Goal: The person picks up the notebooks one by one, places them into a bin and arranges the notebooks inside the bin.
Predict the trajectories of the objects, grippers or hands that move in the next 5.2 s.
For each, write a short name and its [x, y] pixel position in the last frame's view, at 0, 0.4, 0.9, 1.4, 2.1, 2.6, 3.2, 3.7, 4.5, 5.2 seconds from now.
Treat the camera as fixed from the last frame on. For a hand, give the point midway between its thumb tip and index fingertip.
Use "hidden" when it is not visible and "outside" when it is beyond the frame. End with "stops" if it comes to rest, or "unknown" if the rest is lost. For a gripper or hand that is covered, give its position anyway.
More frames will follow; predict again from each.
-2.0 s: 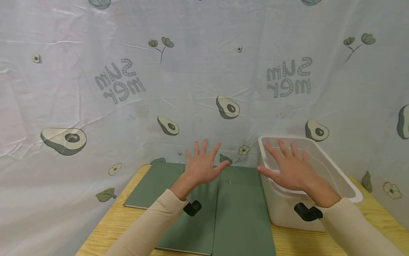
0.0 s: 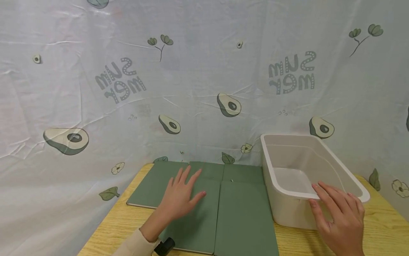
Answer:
green notebook: [194, 213] [194, 213] [194, 213] [194, 213] [194, 212] [194, 208] [194, 205] [195, 203] [202, 191] [213, 170]
left hand: [199, 181] [193, 198] [189, 205] [189, 206] [175, 186] [172, 185] [174, 188] [175, 184] [180, 173] [187, 160]

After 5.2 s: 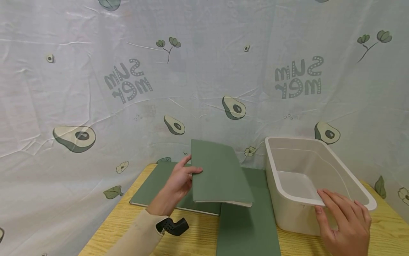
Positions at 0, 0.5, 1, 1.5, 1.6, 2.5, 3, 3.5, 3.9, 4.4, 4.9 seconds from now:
green notebook: [218, 172] [226, 162] [231, 154] [246, 150] [250, 150] [265, 148] [275, 152] [285, 157] [292, 160] [301, 166] [307, 168]
left hand: [192, 161] [198, 155] [203, 149] [217, 145] [220, 144] [238, 142] [248, 143] [259, 146] [269, 148] [279, 151] [290, 157]

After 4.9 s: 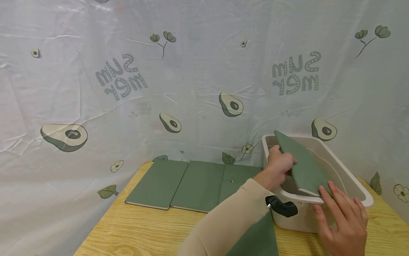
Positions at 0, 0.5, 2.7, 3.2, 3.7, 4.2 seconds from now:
green notebook: [305, 166] [312, 166] hidden hidden [295, 187] [295, 187]

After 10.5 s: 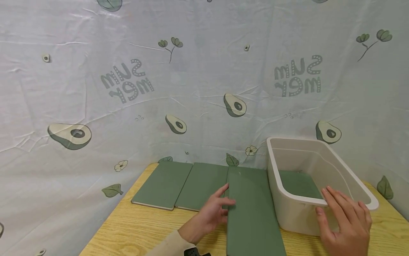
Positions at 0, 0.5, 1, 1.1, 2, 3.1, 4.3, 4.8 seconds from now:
green notebook: [253, 213] [253, 213] [252, 212] [253, 212] [251, 200] [243, 161] [259, 147] [268, 151]
left hand: [227, 192] [229, 196] [227, 197] [227, 197] [224, 181] [216, 145] [230, 133] [240, 137]

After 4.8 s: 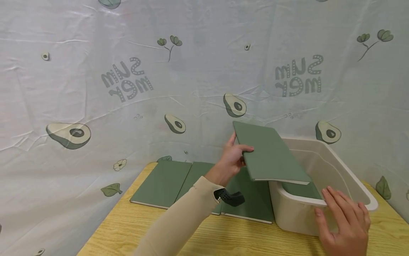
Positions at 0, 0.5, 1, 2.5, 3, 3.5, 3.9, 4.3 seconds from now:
green notebook: [268, 151] [280, 156] [288, 161] [312, 167] [307, 175] [303, 184] stops
left hand: [240, 138] [252, 141] [262, 145] [295, 157] unknown

